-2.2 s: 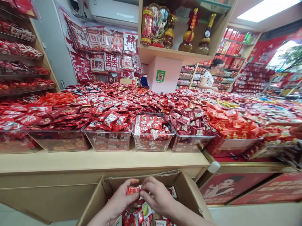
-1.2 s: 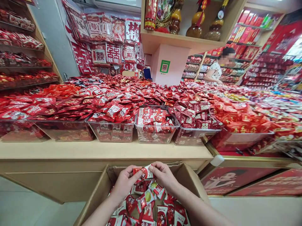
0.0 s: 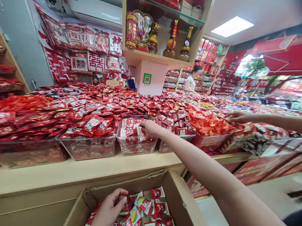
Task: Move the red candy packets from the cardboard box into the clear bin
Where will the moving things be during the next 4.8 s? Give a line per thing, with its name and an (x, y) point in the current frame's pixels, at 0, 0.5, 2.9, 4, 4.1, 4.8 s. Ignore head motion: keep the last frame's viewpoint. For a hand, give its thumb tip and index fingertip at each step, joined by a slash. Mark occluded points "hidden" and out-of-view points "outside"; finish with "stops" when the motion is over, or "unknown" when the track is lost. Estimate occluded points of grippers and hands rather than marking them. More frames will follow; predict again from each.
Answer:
red and white candy packet with yellow picture: hidden hidden (127, 224) (129, 201) (129, 200) (133, 197)
right hand: (145, 127)/(141, 124) (138, 215)/(135, 206) (181, 142)/(178, 144) (135, 202)/(128, 189) (136, 200)/(130, 188) (135, 196)/(132, 185)

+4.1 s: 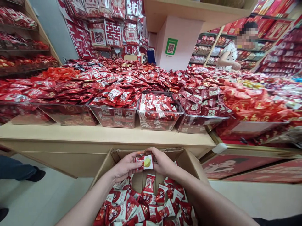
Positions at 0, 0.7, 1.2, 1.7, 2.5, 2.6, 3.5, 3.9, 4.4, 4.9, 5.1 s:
red and white candy packet with yellow picture: hidden hidden hidden hidden hidden hidden (151, 170) (150, 167) (150, 167) (148, 157) (146, 160)
red and white candy packet with yellow picture: hidden hidden hidden hidden hidden hidden hidden hidden (137, 173) (140, 167) (137, 166)
left hand: (143, 164)/(145, 153) (147, 160)/(146, 154) (143, 196)/(148, 181) (165, 213)/(178, 191) outside/(135, 213) unknown

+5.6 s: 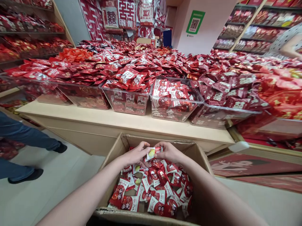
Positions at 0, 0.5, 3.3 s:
red and white candy packet with yellow picture: (153, 153) (159, 149) hidden
left hand: (150, 149)/(152, 151) (141, 170)/(148, 163) (150, 188)/(157, 188)
right hand: (155, 156)/(155, 149) (161, 152)/(160, 146) unknown

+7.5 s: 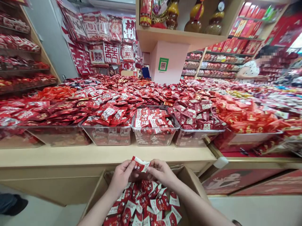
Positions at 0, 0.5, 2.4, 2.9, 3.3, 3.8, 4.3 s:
red and white candy packet: hidden hidden (144, 185) (145, 186) (143, 172) (142, 171) (145, 175)
left hand: (136, 164)/(140, 165) (142, 170)/(139, 157) (145, 187)/(147, 177) (147, 189)/(148, 176) (144, 174)/(138, 158) (142, 170)/(138, 159) (145, 174)/(145, 166)

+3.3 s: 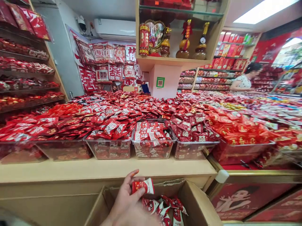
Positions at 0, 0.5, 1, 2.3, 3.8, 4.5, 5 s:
red and white candy packet: (143, 186) (142, 185) (145, 189) (144, 183) (165, 122) hidden hidden
red and white candy packet: hidden hidden hidden hidden hidden (145, 208) (143, 199)
left hand: (144, 188)/(138, 172) (142, 184)/(138, 172) (145, 189)/(145, 180) (140, 182)/(139, 181) (150, 205)/(152, 206) unknown

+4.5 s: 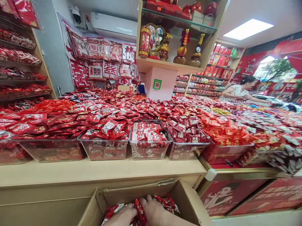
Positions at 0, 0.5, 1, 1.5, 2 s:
red and white candy packet: (139, 209) (139, 199) (142, 189) stops
right hand: outside/(140, 205) (141, 204)/(138, 201) (147, 185)/(148, 185) (143, 190)/(144, 190) (145, 189)/(146, 192)

